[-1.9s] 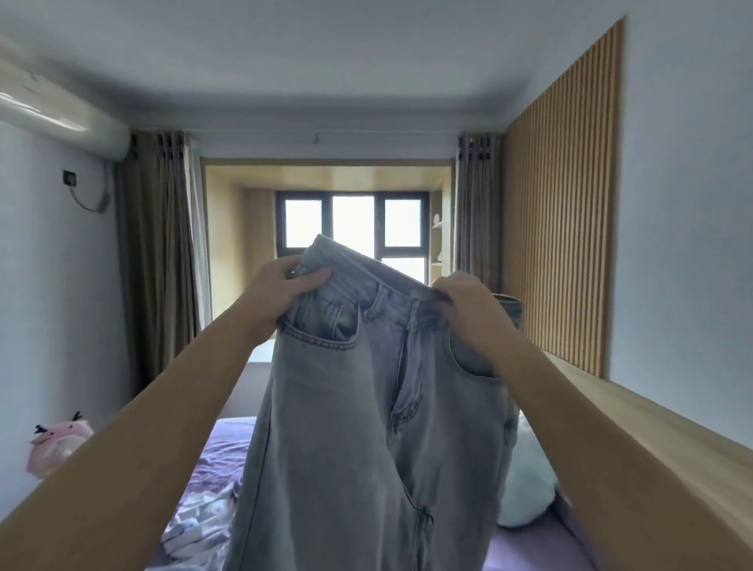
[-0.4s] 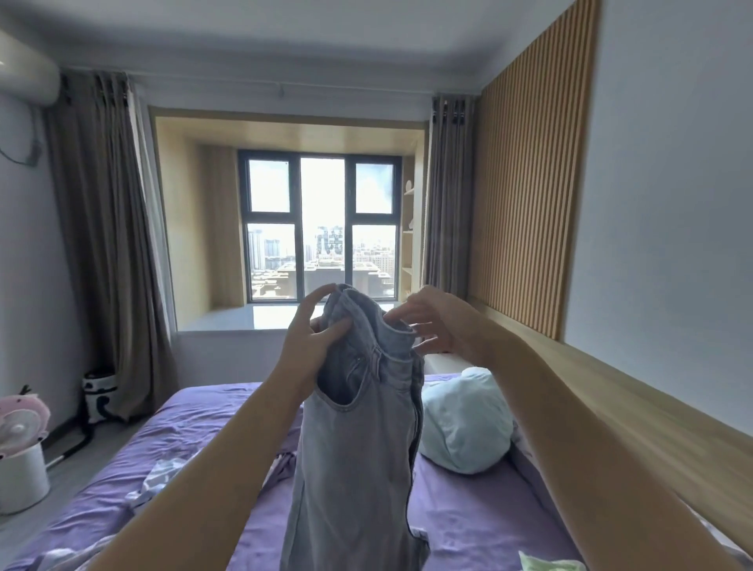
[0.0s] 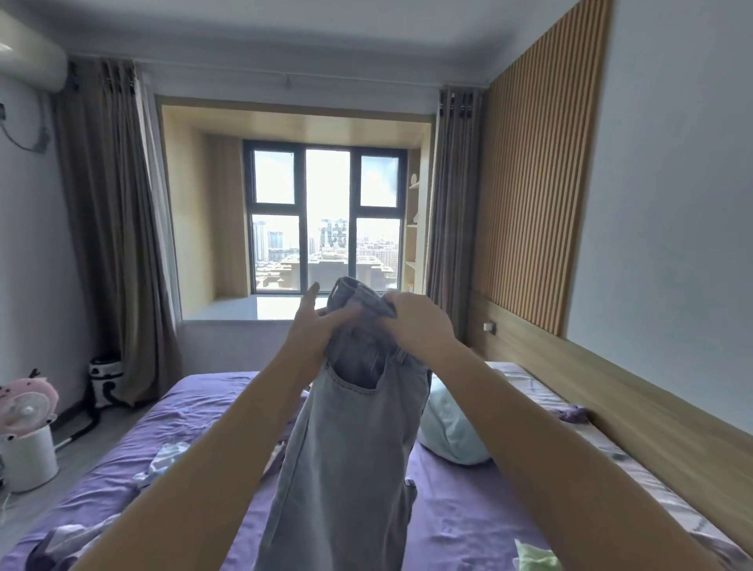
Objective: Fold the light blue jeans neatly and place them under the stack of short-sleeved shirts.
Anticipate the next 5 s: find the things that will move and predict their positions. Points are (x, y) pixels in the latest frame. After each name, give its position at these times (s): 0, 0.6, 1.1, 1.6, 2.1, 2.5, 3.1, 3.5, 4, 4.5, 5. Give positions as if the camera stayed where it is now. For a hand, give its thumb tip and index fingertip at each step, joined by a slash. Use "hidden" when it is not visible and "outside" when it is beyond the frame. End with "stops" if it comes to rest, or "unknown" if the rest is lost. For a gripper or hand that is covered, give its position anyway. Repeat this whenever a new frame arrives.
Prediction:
light blue jeans: (351, 447) (349, 444) (357, 452) (385, 457) (366, 468) (370, 496) (381, 547) (369, 530) (420, 539) outside outside
left hand: (363, 309)/(333, 284) (338, 307)/(342, 310) (360, 307)/(363, 300) (368, 341)/(351, 325) (362, 339)/(362, 336) (344, 367)/(330, 331) (383, 419)/(375, 393) (340, 368)/(342, 349) (320, 369)/(326, 355) outside outside
right hand: (380, 313)/(384, 315) (356, 291)/(365, 295) (368, 334)/(373, 284) (380, 313)/(415, 318) (417, 407)/(418, 375) (408, 382)/(405, 368) (387, 477)/(397, 468) (412, 511)/(431, 515) (475, 475)/(477, 467) outside outside

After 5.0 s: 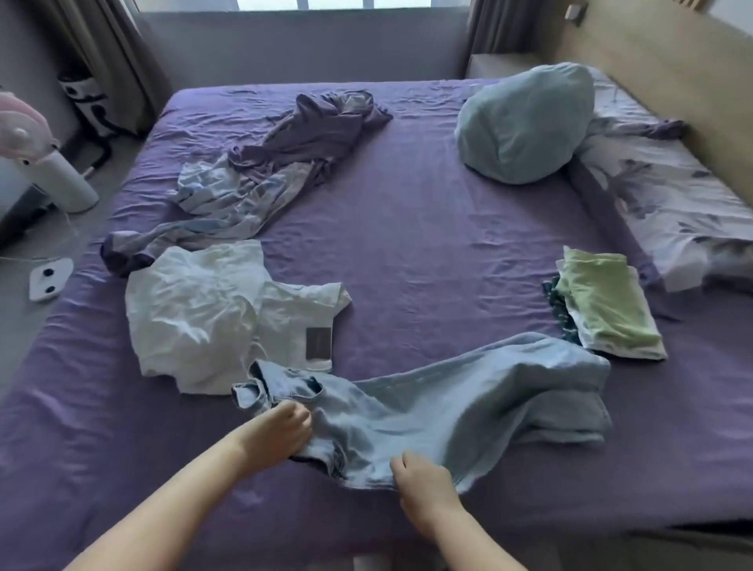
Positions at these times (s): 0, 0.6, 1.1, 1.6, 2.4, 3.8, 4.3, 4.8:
light blue jeans: (435, 414) (405, 418) (401, 418) (401, 418) (419, 422) (415, 433) (452, 451) (450, 450)
right hand: (415, 485)/(401, 463) (368, 499)/(355, 479) (376, 466)/(372, 422) (407, 432)/(405, 410) (547, 452)/(535, 421) (563, 462)/(562, 459) (623, 497)/(621, 499) (642, 499)/(629, 491)

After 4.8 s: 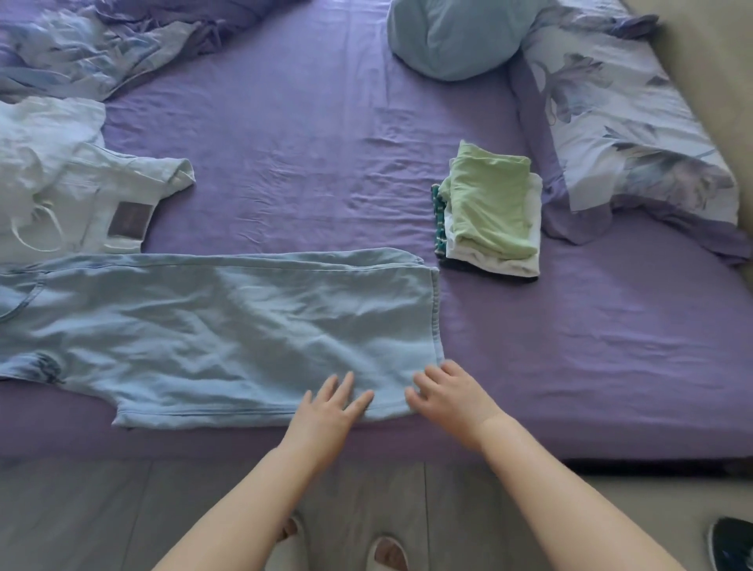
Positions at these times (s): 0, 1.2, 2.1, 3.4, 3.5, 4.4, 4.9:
light blue jeans: (212, 336) (203, 328) (221, 337) (291, 346) stops
left hand: (333, 414)/(369, 381) (299, 282)/(311, 267) (332, 251)/(339, 247) (250, 353)/(241, 319) (238, 365)/(229, 327) (183, 297)/(183, 267) (187, 295)/(173, 260)
right hand: (441, 414)/(427, 405) (401, 275)/(390, 264) (391, 245)/(406, 241) (280, 357)/(290, 337) (279, 357)/(291, 337) (210, 302)/(223, 272) (196, 302)/(221, 272)

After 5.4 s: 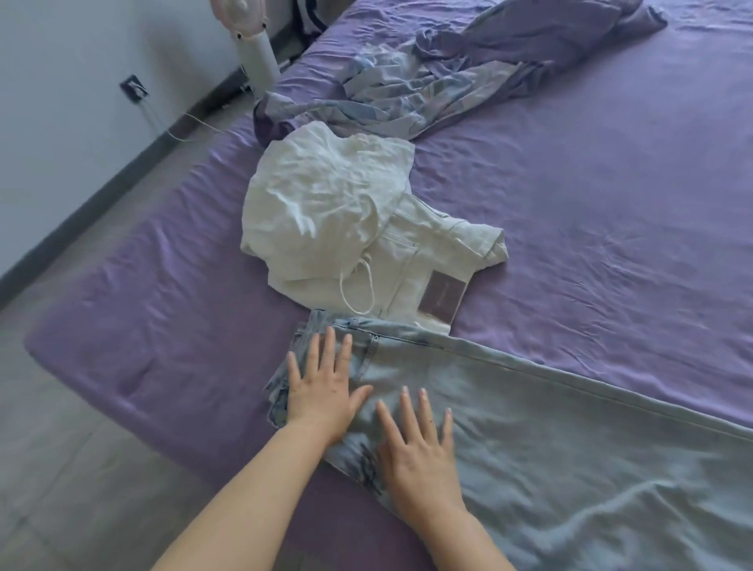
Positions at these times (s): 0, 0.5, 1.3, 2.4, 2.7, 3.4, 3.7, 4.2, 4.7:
light blue jeans: (529, 459) (529, 459) (521, 469) (644, 539) (666, 552) (706, 565) (706, 565) outside outside
left hand: (370, 380)/(344, 330) (322, 343)/(283, 321) (303, 317)/(285, 328) (510, 447)/(528, 402) (551, 493)/(604, 446) (594, 507)/(584, 441) (559, 487)/(565, 426) (508, 447)/(504, 389) outside
right hand: (381, 461)/(387, 424) (361, 464)/(376, 422) (321, 403)/(328, 367) (524, 433)/(534, 413) (632, 514)/(639, 471) (594, 496)/(672, 467) (573, 481)/(596, 439) (548, 498)/(576, 456) outside

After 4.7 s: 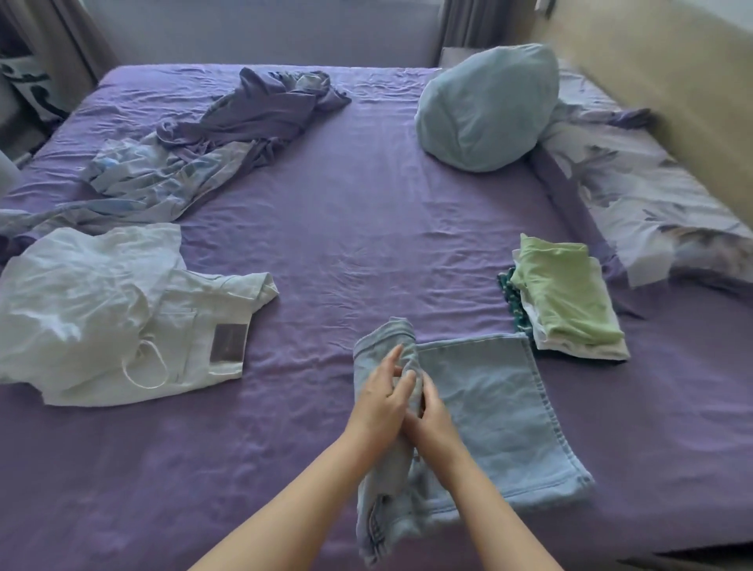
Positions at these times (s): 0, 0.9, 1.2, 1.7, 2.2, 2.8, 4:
light blue jeans: (465, 430) (490, 432) (487, 430) (487, 430) (481, 433) (476, 439) (570, 482)
left hand: (411, 369)/(401, 343) (493, 426)/(486, 387) (501, 428)/(481, 387) (498, 429)/(476, 389) (460, 412)/(441, 376) (463, 413)/(446, 372) (626, 476)/(599, 412)
right hand: (384, 399)/(396, 368) (553, 413)/(550, 366) (506, 407)/(520, 375) (517, 405)/(521, 372) (519, 407)/(540, 372) (528, 405)/(543, 364) (600, 435)/(596, 399)

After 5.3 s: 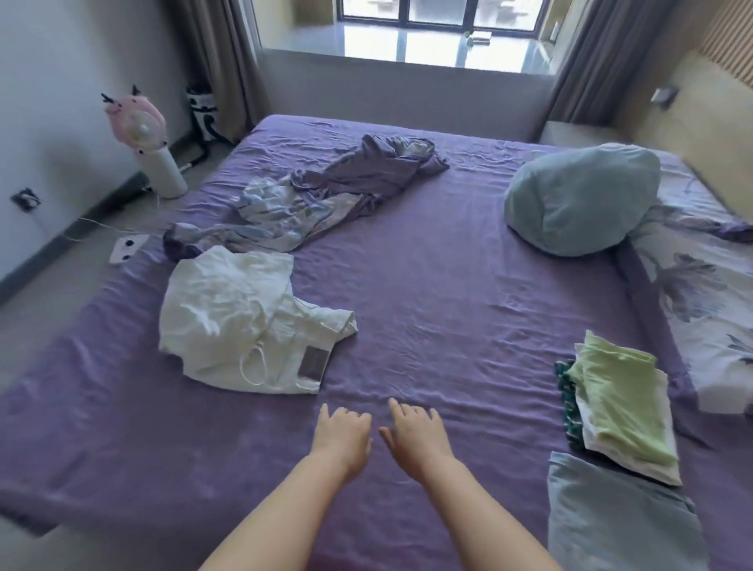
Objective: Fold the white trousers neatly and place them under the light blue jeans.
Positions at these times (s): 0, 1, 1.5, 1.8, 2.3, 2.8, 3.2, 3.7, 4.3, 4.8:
white trousers: (282, 347) (282, 347) (290, 350) (285, 324) (239, 270) (200, 167) (211, 73) outside (389, 22) (411, 82)
left hand: (370, 433)/(365, 414) (263, 377)/(267, 366) (279, 383)/(285, 366) (279, 336)/(277, 335) (192, 157)/(190, 165) outside outside outside outside outside
right hand: (380, 423)/(391, 392) (289, 385)/(300, 366) (299, 402)/(298, 388) (282, 336)/(285, 325) (245, 225)/(270, 197) (248, 126)/(249, 109) outside outside outside outside

